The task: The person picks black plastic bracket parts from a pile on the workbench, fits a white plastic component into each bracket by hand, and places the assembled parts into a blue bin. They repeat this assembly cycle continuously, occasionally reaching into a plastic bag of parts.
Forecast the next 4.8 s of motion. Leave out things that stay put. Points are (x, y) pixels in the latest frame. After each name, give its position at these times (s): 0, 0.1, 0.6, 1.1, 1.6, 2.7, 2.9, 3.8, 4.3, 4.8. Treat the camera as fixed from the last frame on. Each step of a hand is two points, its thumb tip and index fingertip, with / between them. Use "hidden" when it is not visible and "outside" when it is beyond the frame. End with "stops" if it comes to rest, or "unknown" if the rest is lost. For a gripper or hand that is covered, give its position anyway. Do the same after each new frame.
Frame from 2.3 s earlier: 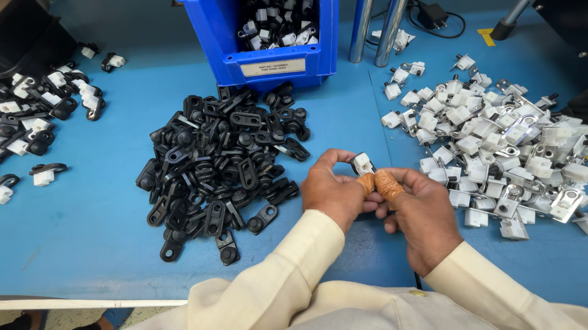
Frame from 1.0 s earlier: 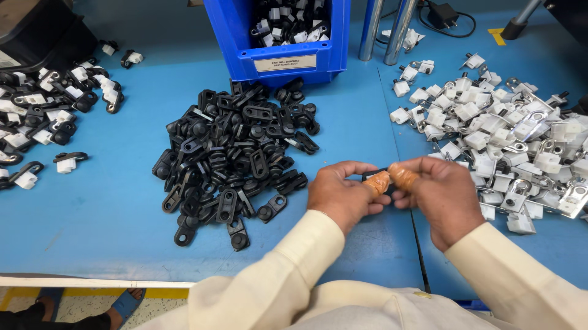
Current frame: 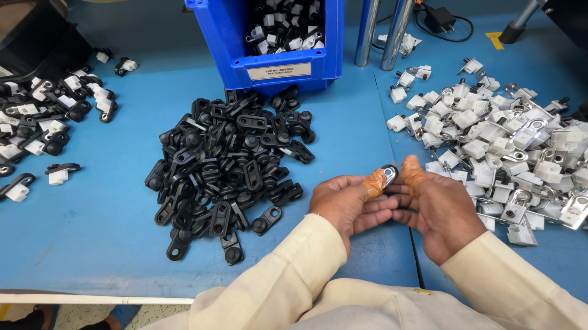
black plastic bracket: (301, 152) (301, 152) (301, 152) (301, 152) (301, 152) (301, 152) (301, 152) (301, 152) (328, 155) (335, 173)
left hand: (376, 182)/(375, 182) (376, 181)/(376, 183) (379, 191)/(376, 184) (378, 193)/(374, 187) (373, 187)/(370, 184) (380, 181)/(373, 176) (384, 193)/(364, 162) (313, 208)/(314, 197) (306, 171)/(297, 160) (335, 178)/(330, 161)
right hand: (412, 179)/(397, 180) (406, 174)/(396, 183) (413, 178)/(402, 176) (396, 172)/(392, 182) (402, 182)/(389, 177) (395, 176)/(390, 163) (403, 170)/(391, 164) (333, 103)/(331, 97) (345, 158)/(336, 153) (397, 123)/(397, 102)

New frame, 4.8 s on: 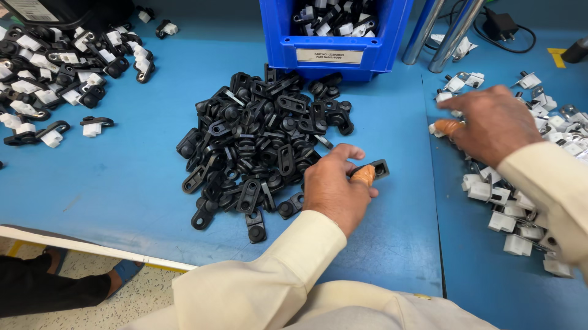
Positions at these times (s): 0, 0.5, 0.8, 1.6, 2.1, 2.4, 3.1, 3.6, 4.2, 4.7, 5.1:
black plastic bracket: (370, 171) (367, 190) (362, 199) (370, 191) (408, 189) (408, 206) (403, 208) (405, 211) (399, 196) (403, 206) (398, 207)
white plastic component with metal tab: (437, 129) (402, 148) (397, 149) (401, 156) (420, 181) (415, 186) (407, 196) (403, 195) (403, 190) stops
left hand: (366, 176)/(363, 157) (363, 193)/(362, 182) (358, 212)/(345, 203) (372, 194)/(350, 186) (405, 191)/(388, 187) (400, 200)/(379, 205) (384, 195)/(386, 203) (388, 197)/(385, 198) (392, 209)/(387, 208) (386, 196)/(393, 203) (382, 205)/(388, 202)
right hand: (436, 129)/(441, 107) (405, 152)/(403, 134) (394, 160)/(396, 134) (395, 163)/(402, 144) (417, 192)/(422, 176) (421, 204)/(423, 172) (414, 207)/(415, 186) (409, 204)/(402, 183) (419, 198)/(405, 179) (417, 200)/(401, 175) (401, 192)/(402, 180)

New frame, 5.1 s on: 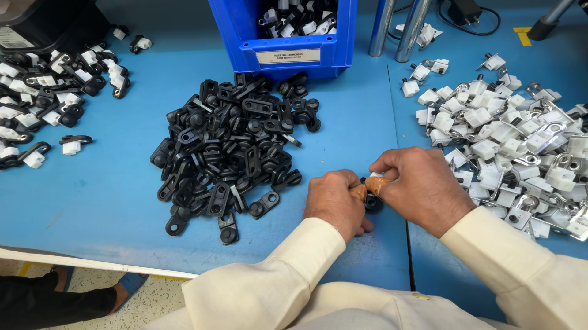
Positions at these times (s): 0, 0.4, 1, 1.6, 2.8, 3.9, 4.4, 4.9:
black plastic bracket: (370, 198) (374, 199) (366, 199) (369, 200) (367, 186) (377, 178) (378, 174) (377, 185)
white plastic component with metal tab: (376, 178) (375, 180) (373, 177) (371, 197) (368, 178) (374, 173) (375, 170) (386, 189)
left hand: (358, 198)/(364, 194) (371, 196)/(364, 200) (356, 196)/(360, 197) (369, 202)/(364, 206) (366, 200)/(363, 176) (383, 185)/(371, 167) (381, 185)/(371, 164) (380, 192)/(380, 171)
right hand: (376, 183)/(377, 171) (374, 182)/(374, 172) (378, 182)/(368, 173) (380, 188)/(375, 189) (382, 180)/(382, 192) (403, 177)/(388, 186) (401, 177)/(393, 186) (404, 192)/(397, 190)

